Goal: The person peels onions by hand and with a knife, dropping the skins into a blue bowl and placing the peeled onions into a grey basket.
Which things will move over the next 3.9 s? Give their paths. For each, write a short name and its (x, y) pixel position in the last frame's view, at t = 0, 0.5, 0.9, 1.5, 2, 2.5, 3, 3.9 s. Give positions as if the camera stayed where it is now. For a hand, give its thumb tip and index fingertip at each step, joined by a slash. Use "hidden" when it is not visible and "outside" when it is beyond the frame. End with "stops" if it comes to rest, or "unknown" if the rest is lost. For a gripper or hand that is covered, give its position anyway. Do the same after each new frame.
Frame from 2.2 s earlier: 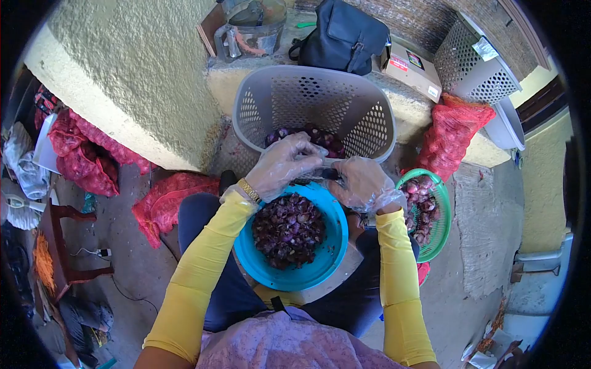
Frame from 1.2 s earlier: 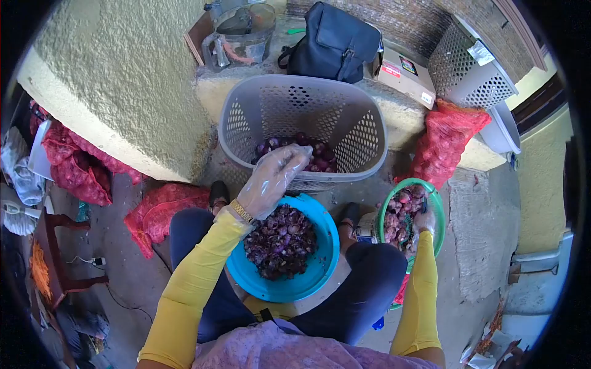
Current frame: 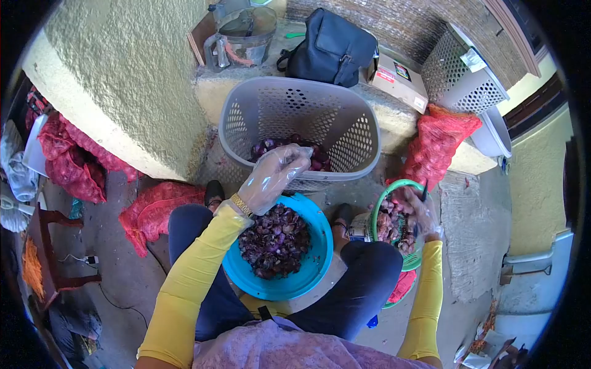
blue-handled knife: (424, 193) (348, 169) (340, 176) (336, 170) (335, 169) (332, 168) (329, 173) (326, 186)
red onion: (403, 195) (307, 169) (304, 171) (305, 176) (304, 169) (304, 171) (296, 181) (277, 154)
left hand: (306, 163)/(309, 157) (313, 188)/(316, 150) (304, 188)/(308, 152) (300, 189)/(302, 172) (303, 191)/(298, 181) (305, 210)/(299, 202) (305, 201)/(311, 158) (287, 166)/(285, 136)
right hand: (407, 191)/(404, 190) (318, 169)/(318, 170) (308, 179)/(311, 171) (317, 164)/(309, 178) (321, 161)/(305, 174) (320, 163)/(305, 178) (313, 167)/(302, 180) (300, 199)/(303, 198)

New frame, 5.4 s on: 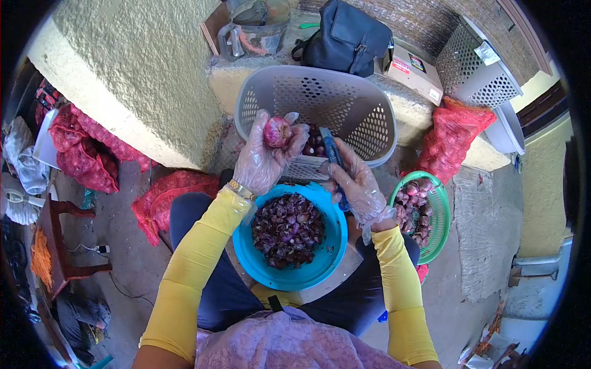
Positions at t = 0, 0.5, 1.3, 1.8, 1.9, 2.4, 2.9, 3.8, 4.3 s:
blue-handled knife: (331, 152) (336, 142) (338, 142) (349, 150) (352, 159) (343, 172) (349, 167) (333, 165) (330, 162)
red onion: (277, 132) (289, 135) (311, 146) (312, 145) (314, 143) (315, 150) stops
left hand: (262, 114)/(291, 118) (276, 115)/(304, 122) (310, 133)/(324, 135) (322, 159)/(322, 132) (321, 158)/(322, 127) (321, 164)/(322, 138) (323, 157)/(323, 141) (321, 162)/(321, 139) (322, 163)/(320, 139)
right hand: (328, 169)/(329, 144) (331, 157)/(327, 146) (316, 158)/(321, 139) (338, 157)/(337, 142) (343, 164)/(341, 146) (342, 189)/(348, 168) (344, 184)/(345, 173) (333, 183)/(340, 163) (331, 181)/(340, 163)

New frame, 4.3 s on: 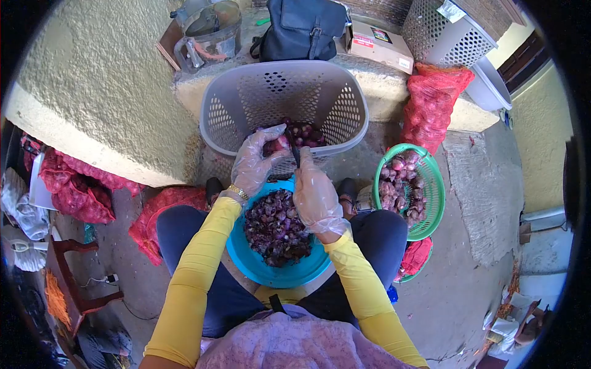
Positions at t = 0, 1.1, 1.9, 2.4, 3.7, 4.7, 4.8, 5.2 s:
blue-handled knife: (295, 153) (293, 154) (291, 156) (289, 155) (285, 163) (286, 164) (287, 165) (295, 166)
red onion: (276, 146) (276, 146) (277, 147) (276, 145) (273, 151) (269, 148) (267, 146) (259, 141)
left hand: (289, 155)/(282, 132) (287, 154)/(283, 132) (286, 152)/(283, 133) (283, 150)/(278, 133) (280, 163)/(278, 136) (272, 154)/(275, 134) (271, 152)/(274, 132) (257, 141)/(262, 126)
right hand: (300, 172)/(307, 152) (300, 180)/(305, 149) (295, 180)/(300, 157) (294, 179)/(298, 161) (288, 197)/(297, 164) (288, 191)/(298, 162) (290, 188)/(296, 170) (294, 183)/(292, 171)

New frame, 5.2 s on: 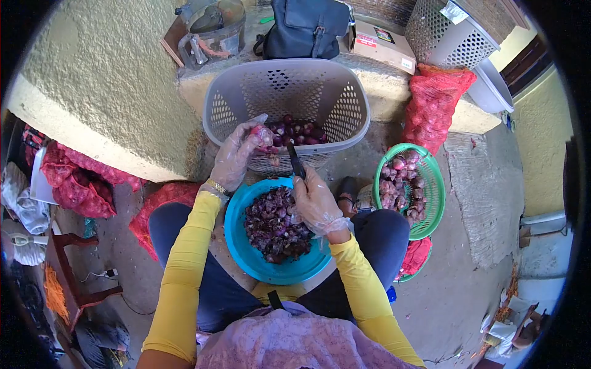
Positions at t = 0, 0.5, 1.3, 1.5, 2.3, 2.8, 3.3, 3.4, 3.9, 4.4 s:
blue-handled knife: (296, 162) (295, 158) (287, 153) (286, 153) (282, 150) (285, 148) (283, 149) (283, 150) stops
red onion: (261, 137) (272, 141) (272, 140) (271, 140) (270, 139) (272, 139) (271, 140) (271, 141) (272, 144) (272, 147)
left hand: (259, 137)/(264, 122) (279, 155)/(278, 129) (278, 149)/(276, 129) (277, 149)/(276, 129) (277, 149)/(276, 129) (277, 148)/(275, 128) (277, 150)/(275, 131) (277, 151)/(275, 131) (279, 154)/(275, 134) (279, 157)/(277, 137)
right hand: (295, 179)/(293, 167) (298, 175)/(300, 158) (288, 173)/(294, 153) (290, 178)/(296, 150) (290, 179)/(294, 151) (291, 176)/(294, 150) (287, 170)/(292, 153) (288, 180)/(291, 162) (285, 183)/(293, 158) (283, 188)/(293, 160)

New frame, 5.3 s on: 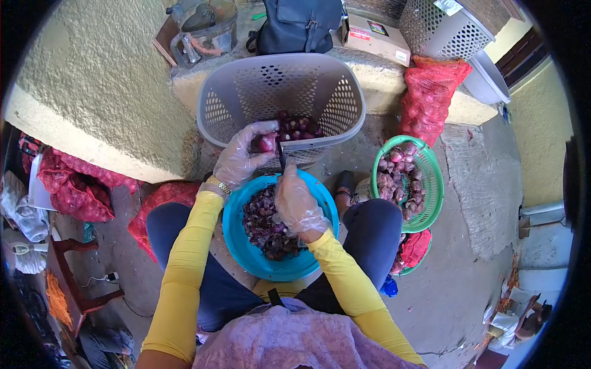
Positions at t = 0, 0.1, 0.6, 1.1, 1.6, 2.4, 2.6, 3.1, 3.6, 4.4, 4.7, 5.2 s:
blue-handled knife: (282, 157) (284, 157) (280, 157) (280, 157) (281, 155) (275, 149) (274, 148) (276, 152) (276, 155) (280, 159) (289, 178) (291, 151)
red onion: (265, 142) (265, 142) (263, 140) (266, 142) (268, 141) (267, 141) (265, 140) (266, 142) (266, 142) (265, 142) (257, 148) (233, 138)
left hand: (274, 157)/(273, 132) (271, 157)/(271, 131) (269, 154)/(264, 129) (267, 155)/(268, 131) (271, 155)/(273, 137) (270, 153)/(269, 133) (268, 151)/(266, 132) (272, 153)/(271, 134) (273, 153)/(269, 135) (273, 159)/(275, 130) (263, 164)/(263, 135) (233, 148)/(233, 112)
right hand: (281, 185)/(291, 163) (284, 179)/(292, 159) (283, 185)/(288, 164) (283, 185)/(288, 165) (280, 174)/(287, 167) (277, 184)/(287, 154) (275, 187)/(289, 152) (278, 187)/(288, 155) (273, 192)/(287, 156) (279, 183)/(286, 163) (287, 196)/(291, 181) (298, 173)/(294, 174)

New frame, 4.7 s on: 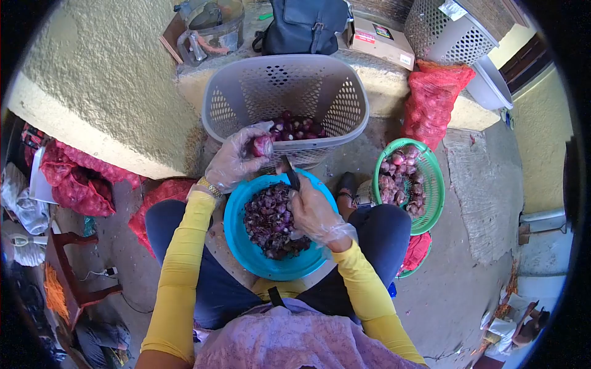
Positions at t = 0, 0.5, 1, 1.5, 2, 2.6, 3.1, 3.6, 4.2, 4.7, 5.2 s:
blue-handled knife: (292, 176) (294, 149) (299, 145) hidden hidden (310, 162) (304, 158) (295, 112) (281, 131) (291, 127) (300, 121)
red onion: (261, 146) (239, 134) (223, 111) (252, 124) (249, 127) (237, 120) (239, 123) (245, 129) (254, 142) (257, 138) (259, 135)
left hand: (267, 162)/(267, 133) (239, 144)/(239, 109) (214, 114)/(220, 92) (241, 122)/(253, 103) (236, 124)/(253, 106) (225, 113)/(240, 97) (226, 113)/(239, 99) (232, 112)/(258, 109) (249, 119)/(277, 124) (249, 120)/(267, 130) (261, 143)/(270, 123)
right hand: (290, 194)/(293, 179) (301, 171)/(297, 173) (295, 147)/(296, 136) (305, 201)/(314, 200) (337, 186)/(340, 182) (319, 172)/(322, 184) (314, 170)/(305, 180) (293, 128)/(291, 124) (266, 142)/(276, 135) (276, 128)/(281, 133) (285, 120)/(285, 130)

